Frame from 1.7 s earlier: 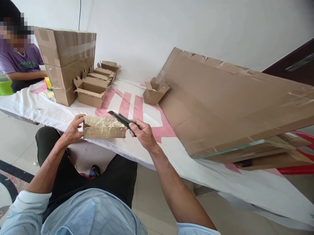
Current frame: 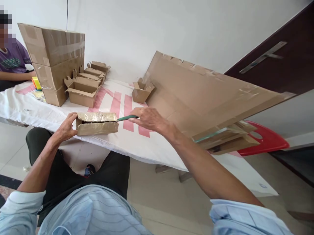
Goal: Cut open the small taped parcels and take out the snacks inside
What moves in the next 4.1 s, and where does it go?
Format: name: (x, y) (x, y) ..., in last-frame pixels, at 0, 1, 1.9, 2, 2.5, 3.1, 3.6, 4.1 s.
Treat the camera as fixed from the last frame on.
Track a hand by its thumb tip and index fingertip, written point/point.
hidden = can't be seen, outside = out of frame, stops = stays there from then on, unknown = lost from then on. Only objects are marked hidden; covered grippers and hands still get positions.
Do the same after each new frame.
small taped cardboard box: (97, 124) (96, 118) stops
green utility knife: (127, 118) (131, 129) (133, 133) stops
left hand: (80, 130)/(83, 117) (84, 124)/(81, 104) (84, 122)/(81, 103) (84, 122)/(81, 103) (86, 118)/(84, 108) (90, 121)/(83, 106) (78, 111)/(80, 101) (87, 119)/(85, 107)
right hand: (127, 117)/(129, 117) (124, 125)/(123, 120) (103, 119)/(105, 110) (102, 118)/(105, 110) (110, 111)/(110, 107) (108, 114)/(109, 112) (109, 116)/(109, 112) unknown

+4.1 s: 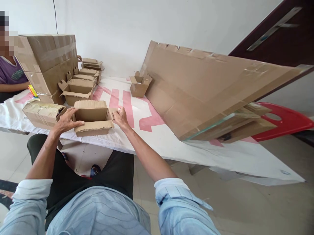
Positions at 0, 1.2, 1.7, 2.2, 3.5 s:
green and white snack packs: hidden (90, 131) (87, 131) hidden (91, 111)
left hand: (84, 122)/(81, 110) (86, 139)/(81, 137) (86, 140)/(81, 138) (86, 139)/(81, 137) (93, 113)/(94, 107)

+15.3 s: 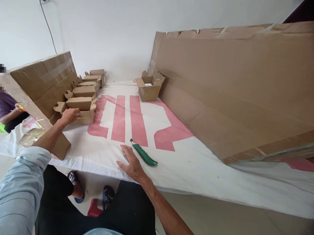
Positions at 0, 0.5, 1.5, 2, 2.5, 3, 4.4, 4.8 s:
small taped cardboard box: (79, 110) (80, 110) (76, 118) stops
green utility knife: (144, 154) (144, 154) (140, 151) (138, 151) (139, 149) (140, 150) (110, 151) (110, 152)
small taped cardboard box: (47, 142) (47, 142) (47, 142) (47, 146) (65, 146) (86, 154) stops
left hand: (76, 117)/(79, 115) (79, 116)/(78, 114) (99, 173)/(104, 171) (34, 147)/(25, 144) (52, 142)/(46, 140) (64, 154)/(63, 153) (64, 163)/(65, 152) (68, 157)/(68, 152)
right hand: (118, 161)/(118, 146) (119, 159)/(118, 147) (141, 154)/(143, 152) (140, 153)/(142, 152) (140, 153)/(143, 152) (141, 153)/(142, 151) (105, 154)/(110, 151) (105, 155)/(111, 153)

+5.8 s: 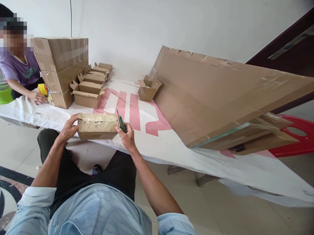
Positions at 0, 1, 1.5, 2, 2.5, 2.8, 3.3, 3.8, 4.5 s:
green utility knife: (122, 123) (102, 129) (101, 127) (97, 126) (94, 125) (103, 124) (153, 109) (134, 132) hidden
left hand: (83, 126)/(84, 121) (83, 135)/(88, 126) (85, 135)/(89, 126) (84, 136)/(89, 125) (83, 134)/(88, 124) (83, 134)/(88, 126) (84, 130)/(90, 121) (90, 131)/(91, 125) (86, 133)/(93, 126)
right hand: (116, 126)/(119, 126) (104, 131)/(102, 131) (103, 129)/(101, 129) (100, 126)/(99, 127) (98, 124)/(100, 124) (109, 124)/(108, 123) (151, 114)/(148, 114) (137, 135)/(136, 132) (126, 124)/(127, 117)

